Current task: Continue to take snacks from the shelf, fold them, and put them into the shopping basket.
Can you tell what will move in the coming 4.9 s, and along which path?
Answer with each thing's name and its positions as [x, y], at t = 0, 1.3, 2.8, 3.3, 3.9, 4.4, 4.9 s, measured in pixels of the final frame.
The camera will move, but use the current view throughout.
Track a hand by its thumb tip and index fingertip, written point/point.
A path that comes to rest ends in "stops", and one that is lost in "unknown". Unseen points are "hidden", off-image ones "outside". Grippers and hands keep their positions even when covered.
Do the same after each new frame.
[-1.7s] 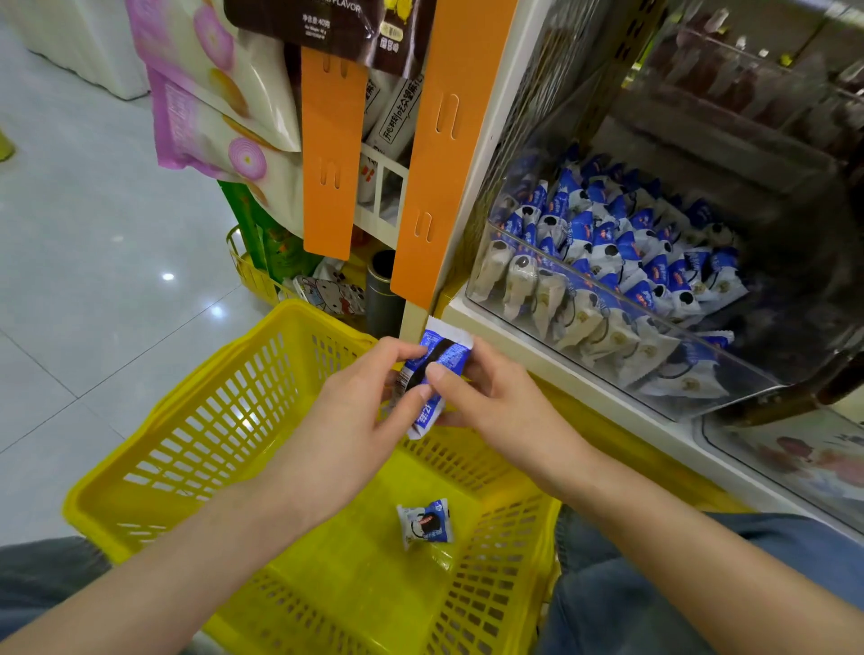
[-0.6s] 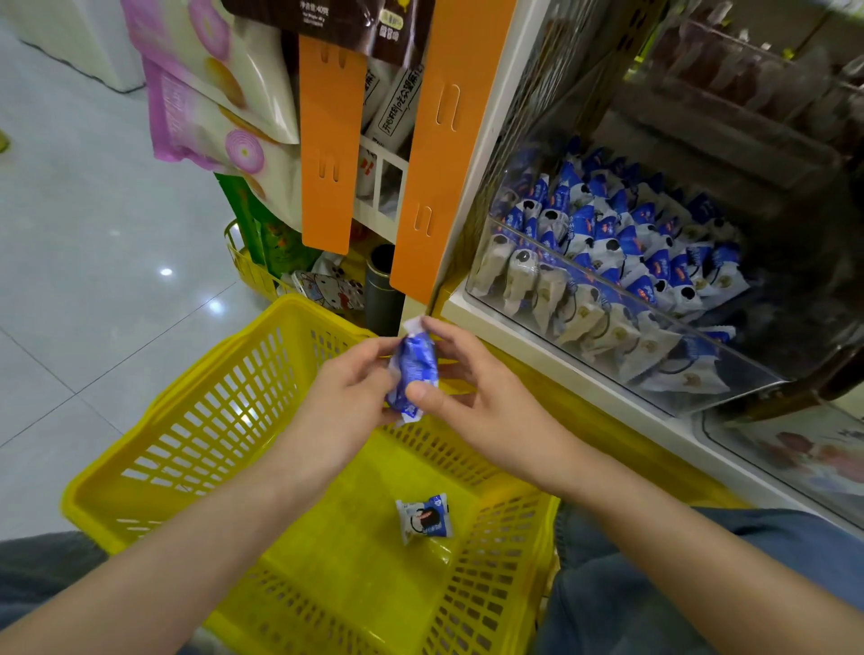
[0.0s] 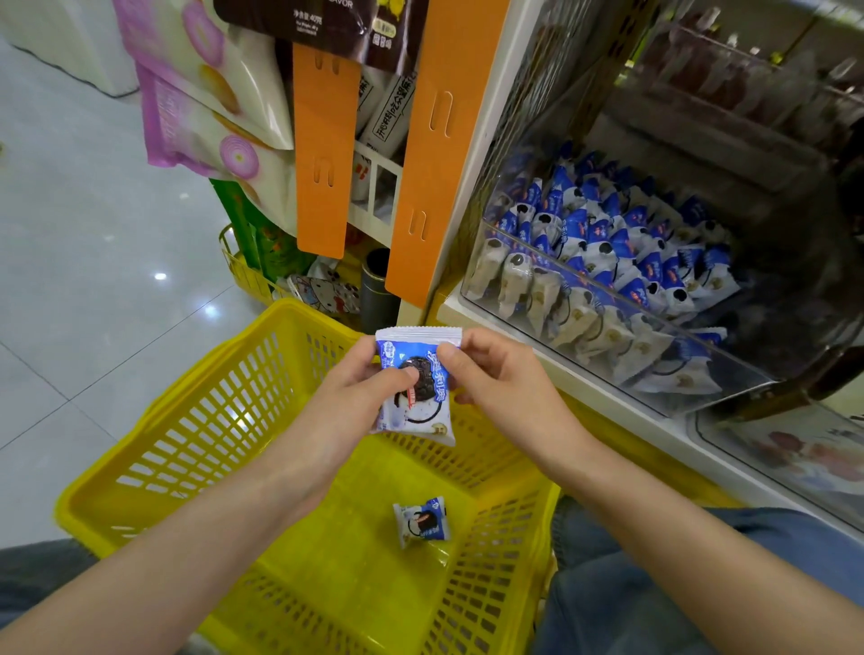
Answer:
blue and white cookie packet: [417, 385] [469, 267] [456, 285] [581, 277] [572, 159] [560, 173] hidden
blue and white cookie packet: hidden hidden [506, 325] [514, 299] [494, 278] [484, 259] [502, 297]
left hand: [415, 364]/[428, 341] [489, 265]/[472, 246] [563, 305]/[547, 284] [554, 283]/[556, 246] [503, 248]/[500, 234] [493, 224]/[492, 207] [499, 264]/[505, 236]
right hand: [436, 347]/[425, 352] [581, 178]/[582, 172] [541, 316]/[519, 307] [565, 297]/[568, 287] [572, 152]/[578, 180] [555, 176]/[554, 197] [563, 181]/[543, 173]

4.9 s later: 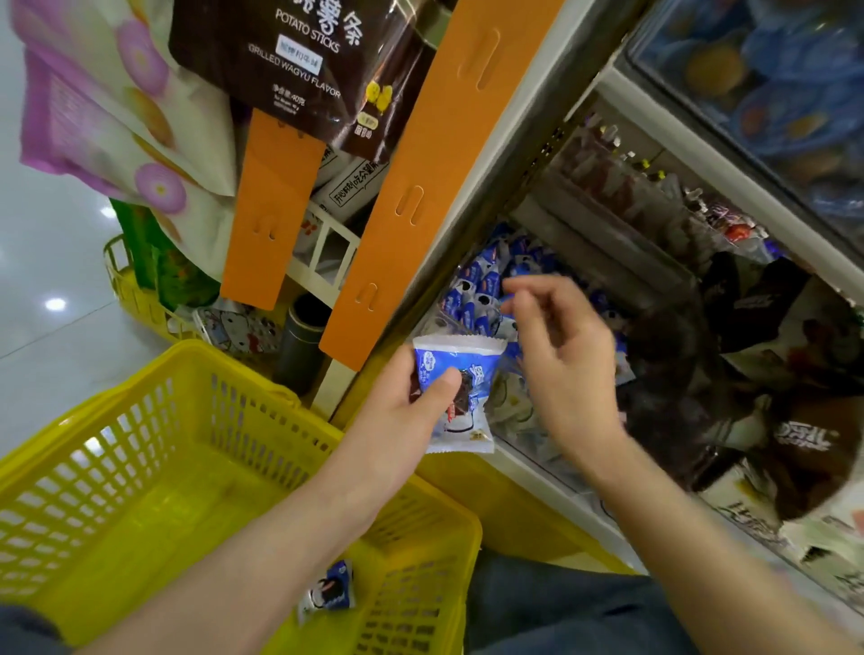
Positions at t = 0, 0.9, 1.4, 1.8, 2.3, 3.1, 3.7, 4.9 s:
blue and white cookie packet: [455, 393] [364, 520] [364, 442] [352, 513] [392, 469] [377, 458] [368, 469] [400, 441]
left hand: [455, 360]/[462, 332] [368, 439]/[375, 473] [333, 418]/[340, 422] [367, 450]/[377, 468] [339, 431]/[343, 449] [366, 441]/[366, 417] [348, 443]/[375, 417] [395, 425]/[407, 415]
right hand: [519, 290]/[503, 280] [373, 465]/[374, 461] [385, 467]/[384, 461] [366, 464]/[365, 461] [401, 439]/[400, 442] [394, 437]/[383, 438] [372, 448]/[380, 439] [378, 456]/[400, 415]

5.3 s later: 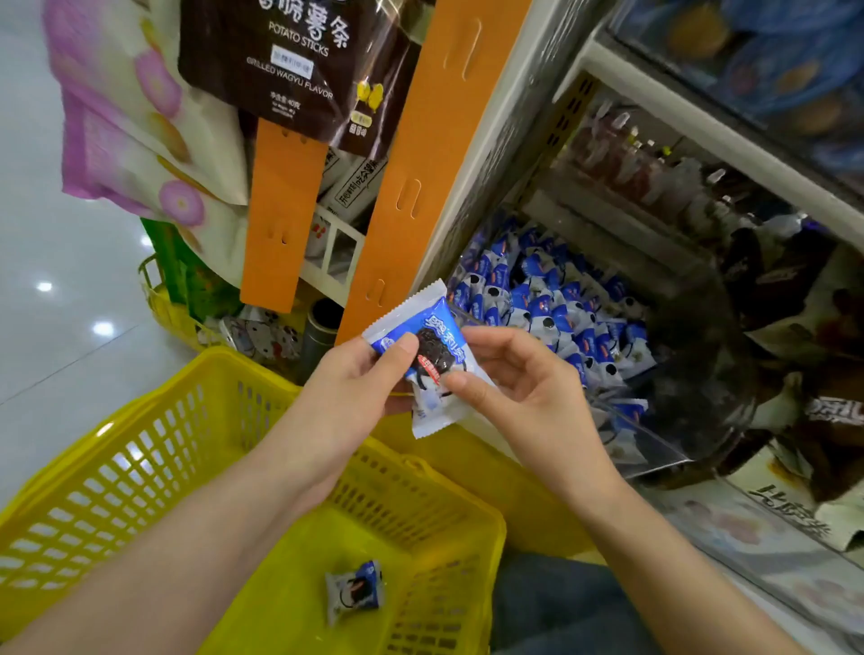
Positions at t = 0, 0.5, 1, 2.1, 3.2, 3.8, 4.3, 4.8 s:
blue and white cookie packet: [429, 358] [435, 317] [434, 312] [441, 326] [532, 252] [525, 252] [533, 250] [516, 244]
blue and white cookie packet: hidden hidden hidden [412, 397] [408, 369] [419, 357] stops
left hand: [415, 336]/[441, 342] [442, 311]/[445, 289] [441, 305]/[438, 280] [446, 388]/[450, 342] [424, 340]/[427, 330] [436, 331]/[433, 320] [437, 332]/[432, 319] [433, 326]/[429, 313]
right hand: [447, 381]/[455, 337] [548, 230]/[538, 226] [513, 264]/[540, 269] [469, 352]/[452, 322] [537, 256]/[549, 251] [520, 265]/[531, 257] [534, 236]/[544, 223] [506, 253]/[519, 246]

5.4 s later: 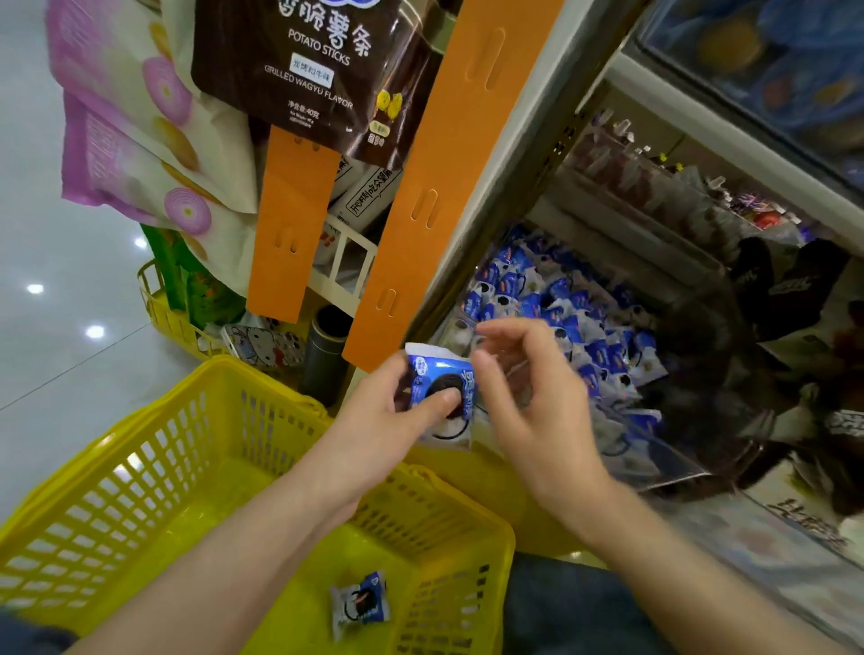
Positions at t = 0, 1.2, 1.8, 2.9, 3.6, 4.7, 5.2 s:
blue and white cookie packet: [441, 394] [400, 419] [414, 491] [382, 456] [402, 487] [395, 444] [440, 386]
left hand: [455, 388]/[459, 352] [385, 419]/[380, 398] [396, 443]/[405, 455] [379, 446]/[399, 447] [409, 477]/[401, 420] [399, 451]/[406, 417] [442, 384]/[442, 360]
right hand: [472, 350]/[472, 326] [436, 429]/[441, 423] [402, 473]/[409, 451] [390, 522]/[386, 506] [403, 460]/[404, 454] [430, 409]/[414, 399] [549, 271]/[539, 262]

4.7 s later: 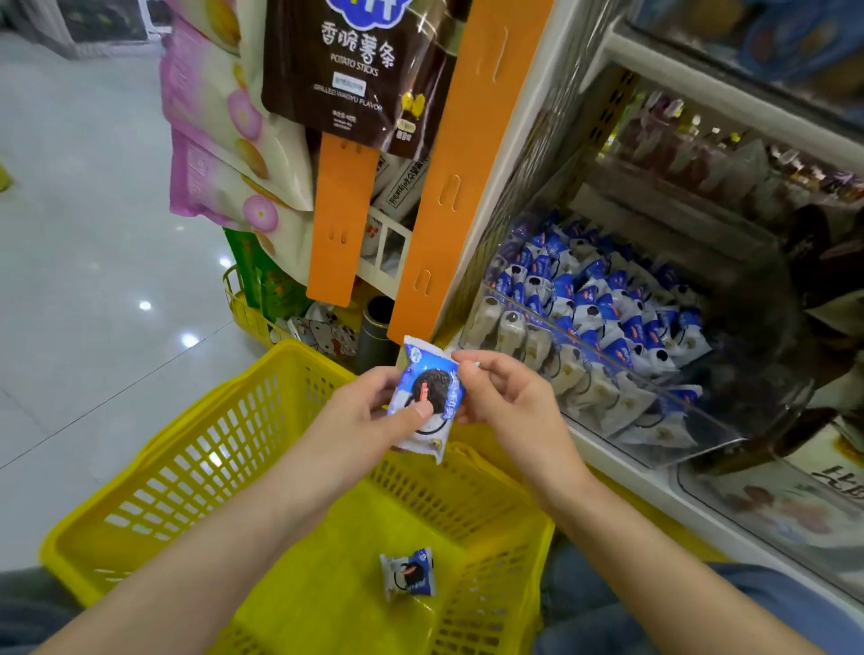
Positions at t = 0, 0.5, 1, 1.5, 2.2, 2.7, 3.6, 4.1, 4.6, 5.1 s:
blue and white cookie packet: [427, 398] [464, 345] [488, 329] [478, 329] [504, 291] [630, 218] [587, 259] hidden hidden hidden
blue and white cookie packet: hidden hidden [588, 280] [599, 229] [486, 359] [496, 364] [498, 367] [482, 375] [463, 382] [450, 411]
left hand: [430, 403]/[436, 376] [465, 343]/[466, 322] [490, 323]/[489, 310] [497, 322]/[490, 316] [524, 343]/[491, 299] [520, 343]/[514, 303] [522, 345]/[514, 313] [493, 348]/[496, 332] [475, 351]/[486, 326] [461, 360]/[473, 373]
right hand: [457, 368]/[444, 360] [569, 243]/[558, 234] [579, 263]/[592, 278] [614, 198]/[611, 194] [524, 331]/[513, 309] [637, 213]/[640, 218] [572, 266]/[588, 276] [544, 238]/[540, 232] [469, 332]/[466, 335] [460, 366]/[460, 365]

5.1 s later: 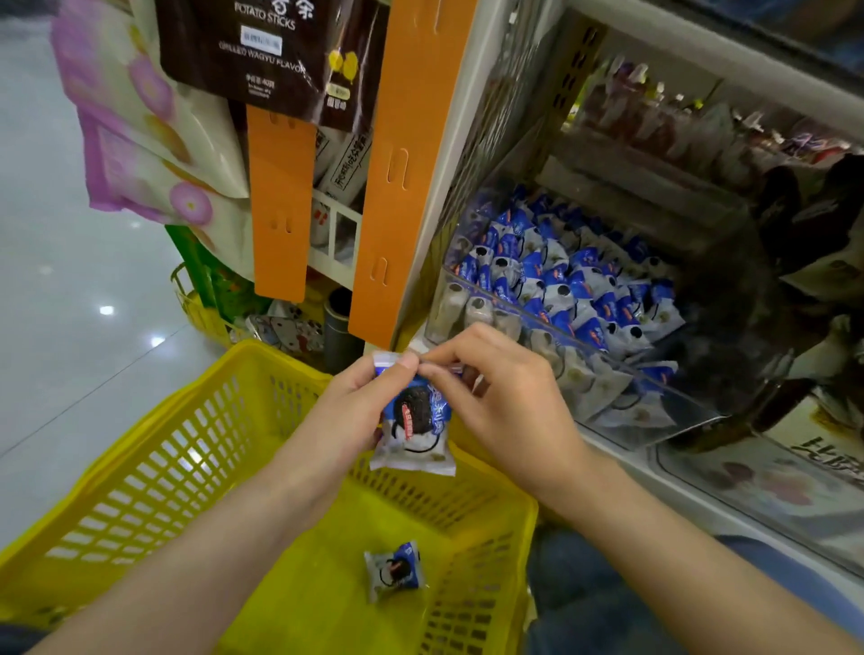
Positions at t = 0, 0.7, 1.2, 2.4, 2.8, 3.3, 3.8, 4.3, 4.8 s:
blue and white cookie packet: [413, 415] [389, 395] [389, 427] [406, 372] [414, 389] [384, 365] [437, 348] [482, 294] [484, 290]
left hand: [421, 358]/[437, 370] [382, 364]/[393, 353] [391, 366]/[405, 377] [390, 361]/[388, 327] [405, 375]/[424, 348] [365, 346]/[399, 335] [445, 334]/[461, 320] [490, 286]/[501, 266] [491, 277]/[497, 252]
right hand: [421, 364]/[421, 362] [384, 417]/[404, 344] [399, 379]/[399, 386] [415, 358]/[407, 359] [410, 366]/[401, 344] [402, 365]/[385, 327] [460, 337]/[459, 316] [607, 224]/[601, 226] [576, 245]/[581, 262]

